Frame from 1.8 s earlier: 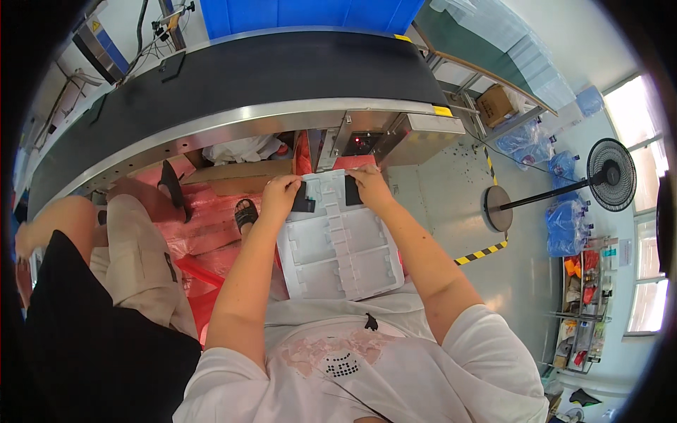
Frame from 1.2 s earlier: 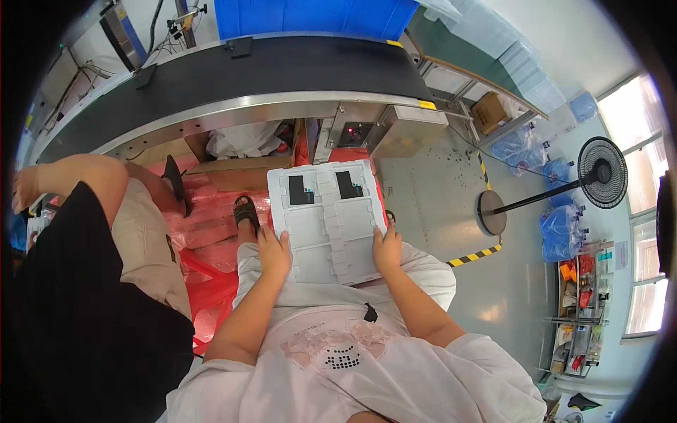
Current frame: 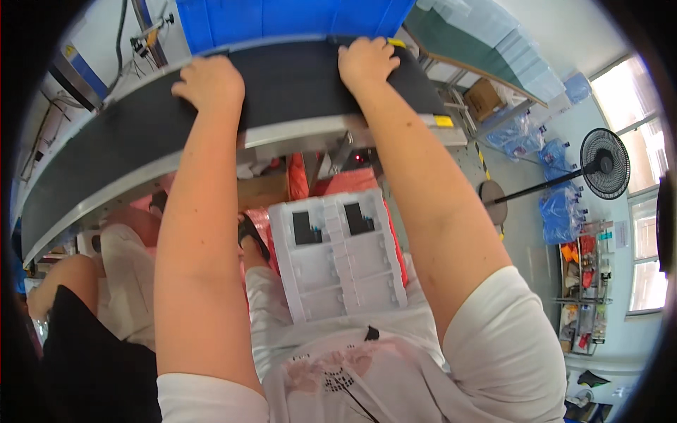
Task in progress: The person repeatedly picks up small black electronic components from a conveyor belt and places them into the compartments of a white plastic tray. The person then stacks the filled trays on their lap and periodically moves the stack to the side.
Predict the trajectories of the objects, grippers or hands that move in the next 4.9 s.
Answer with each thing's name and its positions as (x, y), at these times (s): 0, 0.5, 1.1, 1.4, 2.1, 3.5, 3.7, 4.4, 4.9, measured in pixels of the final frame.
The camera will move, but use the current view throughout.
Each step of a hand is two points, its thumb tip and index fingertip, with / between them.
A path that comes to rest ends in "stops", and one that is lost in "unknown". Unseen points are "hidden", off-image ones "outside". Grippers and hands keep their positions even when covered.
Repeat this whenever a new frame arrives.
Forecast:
flat black electronic component: (214, 55) (304, 242) (312, 270) (315, 276) stops
flat black electronic component: (341, 42) (377, 240) (365, 260) stops
flat black electronic component: hidden hidden hidden hidden (231, 70) (231, 70) (231, 70) (302, 44) (297, 245)
left hand: (229, 63)/(208, 67) (276, 229)/(263, 214) (327, 293)/(312, 268) (315, 296)/(293, 274) (294, 284)/(275, 282) (304, 303)/(282, 302) stops
right hand: (340, 48)/(364, 47) (372, 231)/(365, 216) (355, 291)/(360, 268) (365, 280)/(379, 258) (378, 262)/(394, 253) (376, 210)/(375, 195) (378, 218)/(380, 215) (321, 46)/(331, 46) (311, 232)/(296, 222)

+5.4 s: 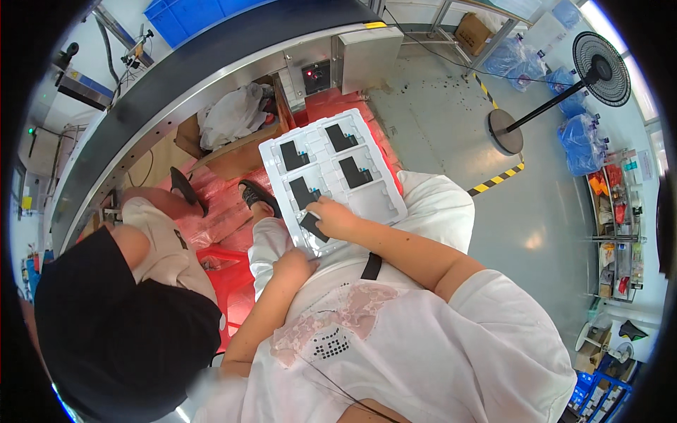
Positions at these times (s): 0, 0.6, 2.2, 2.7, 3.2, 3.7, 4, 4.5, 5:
white plastic compartment tray: hidden hidden hidden hidden (88, 189) (88, 189) (88, 189) (88, 189) (147, 145)
flat black electronic component: hidden hidden hidden (51, 169) (51, 169) (51, 169) (51, 169) (173, 48) (247, 99)
left hand: (317, 265)/(297, 257) (327, 235)/(314, 211) (309, 238)/(286, 225) (301, 212)/(286, 214) (302, 211)/(293, 211) (209, 181)/(215, 177) (330, 237)/(291, 216) (226, 203)/(208, 198) (157, 177)/(160, 170)
right hand: (319, 224)/(308, 212) (358, 222)/(354, 212) (381, 193)/(398, 184) (379, 193)/(399, 181) (381, 193)/(402, 177) (386, 196)/(407, 178) (349, 142)/(353, 125) (205, 39)/(214, 30) (270, 39)/(281, 38)

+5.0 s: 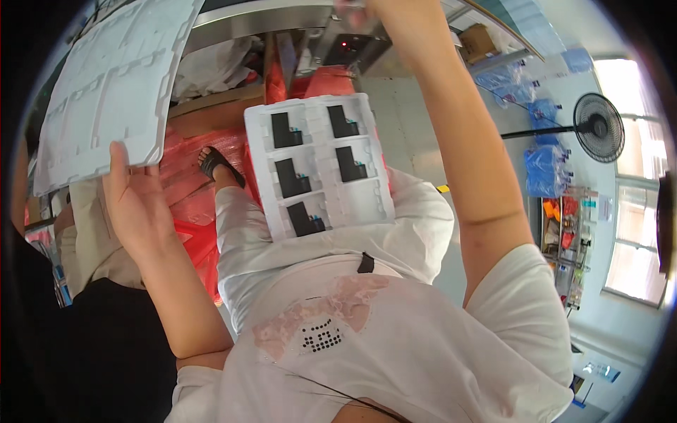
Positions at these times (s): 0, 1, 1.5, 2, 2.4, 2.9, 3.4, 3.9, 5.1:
white plastic compartment tray: (108, 90) (271, 178) (263, 191) (313, 167) (314, 159) (319, 159) (318, 163) (316, 165) (320, 169)
flat black electronic component: (271, 51) (368, 206) (350, 202) hidden hidden hidden hidden hidden hidden
flat black electronic component: hidden hidden hidden outside outside outside outside outside (403, 51)
left hand: (114, 142)/(119, 128) (222, 267)/(217, 236) (215, 264)/(212, 239) (251, 209)/(249, 193) (265, 209)/(252, 198) (287, 232)/(260, 233) (268, 216)/(255, 221) (273, 224)/(264, 226) outside
right hand: outside (370, 188)/(365, 188) (371, 207)/(372, 200) (372, 190)/(381, 181) (373, 185)/(377, 188) (349, 258)/(349, 245) (342, 232)/(346, 218) (365, 209)/(379, 184) (390, 58)/(383, 43)

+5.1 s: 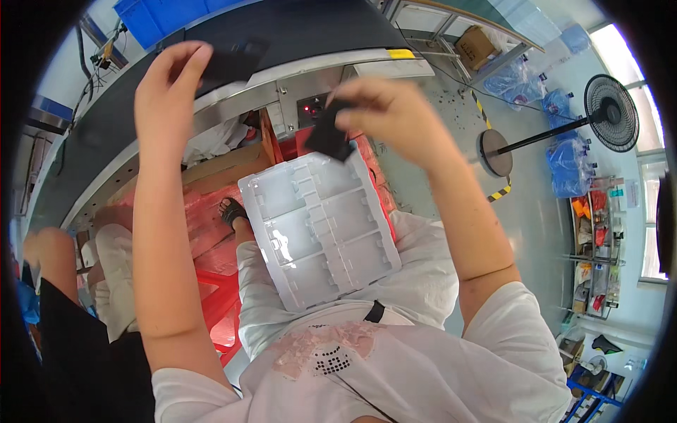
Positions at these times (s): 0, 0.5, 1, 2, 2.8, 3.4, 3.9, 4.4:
flat black electronic component: (331, 133) (330, 175) stops
flat black electronic component: (231, 63) (275, 206) (278, 196) stops
flat black electronic component: (171, 40) (171, 40) outside (357, 216) (347, 216) stops
flat black electronic component: hidden (72, 138) (72, 138) (195, 100) (294, 236) (294, 240) stops
flat black electronic component: hidden hidden hidden (72, 147) (72, 147) (161, 58) (222, 26) hidden
left hand: (205, 49)/(205, 50) (271, 183)/(270, 180) (287, 209)/(283, 191) (175, 82)/(165, 71) (306, 250)/(292, 224) (315, 238)/(295, 209) (172, 134)/(156, 115) (150, 61)/(134, 63)
right hand: (344, 121)/(336, 104) (337, 207)/(330, 188) outside (357, 209)/(345, 198) (373, 228)/(356, 213) (327, 241)/(317, 210) (229, 17)/(250, 10) (253, 30)/(267, 25)

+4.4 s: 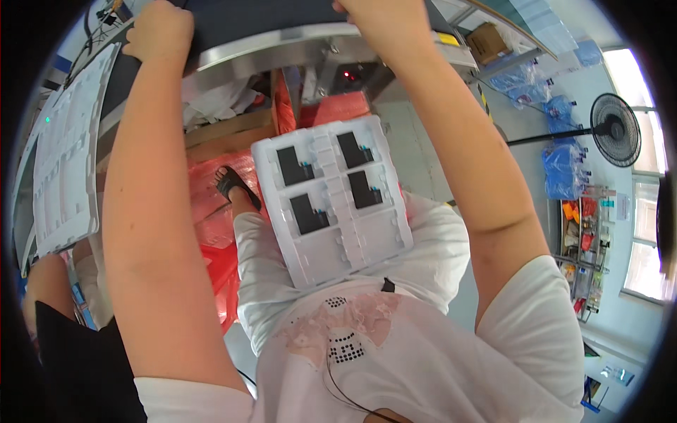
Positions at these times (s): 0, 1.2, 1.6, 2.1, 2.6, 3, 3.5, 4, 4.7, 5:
white plastic compartment tray: (70, 151) (70, 151) (200, 47) (279, 206) (321, 190) (327, 195) (333, 197) stops
flat black electronic component: hidden hidden hidden hidden outside outside outside outside (380, 120) (352, 149)
flat black electronic component: hidden hidden hidden hidden hidden (57, 102) (57, 102) (148, 57) (223, 45) (308, 151)
left hand: (172, 6)/(152, 9) (318, 246)/(304, 224) (152, 113)/(190, 81) (219, 228)/(228, 221) (255, 195)/(259, 200) (261, 203)/(262, 203) (268, 208)/(264, 213) outside/(143, 6) (202, 29)/(183, 23) (289, 132)/(284, 122)
right hand: outside (377, 258)/(372, 246) (381, 251)/(379, 239) (382, 242)/(384, 230) (389, 213)/(399, 203) (394, 215)/(394, 214) (402, 201)/(407, 201) outside (366, 115)/(354, 93) (353, 147)/(339, 128)

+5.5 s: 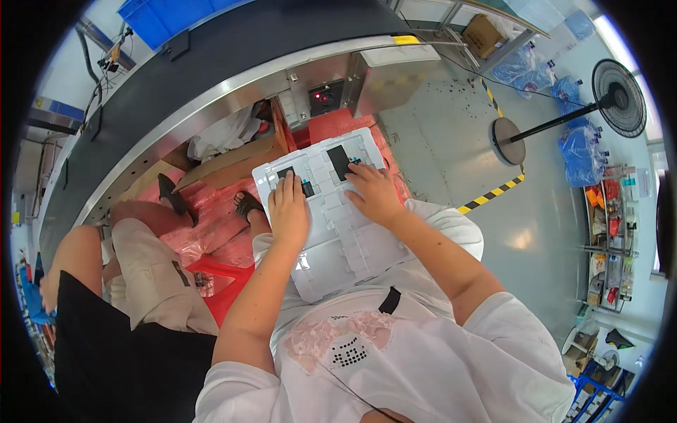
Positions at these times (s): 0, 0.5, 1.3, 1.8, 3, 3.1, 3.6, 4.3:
flat black electronic component: (177, 44) (227, 76) (349, 172) (359, 200) (363, 204) stops
flat black electronic component: (94, 124) (132, 137) (251, 182) (303, 223) (310, 230) stops
flat black electronic component: (64, 174) (64, 174) (64, 174) (64, 174) hidden hidden (381, 199) (372, 231)
flat black electronic component: hidden hidden (78, 169) (78, 169) hidden hidden (302, 238) (328, 272)
left hand: (303, 199)/(298, 177) (134, 49)/(118, 58) (223, 164)/(220, 159) (332, 255)/(316, 227) (147, 79)/(130, 90) (146, 77)/(135, 82) (278, 234)/(279, 212) (326, 277)/(316, 251)
right hand: (352, 189)/(349, 174) outside (347, 167)/(328, 157) (368, 233)/(359, 216) (256, 2)/outside outside (381, 212)/(373, 196) (388, 267)/(383, 254)

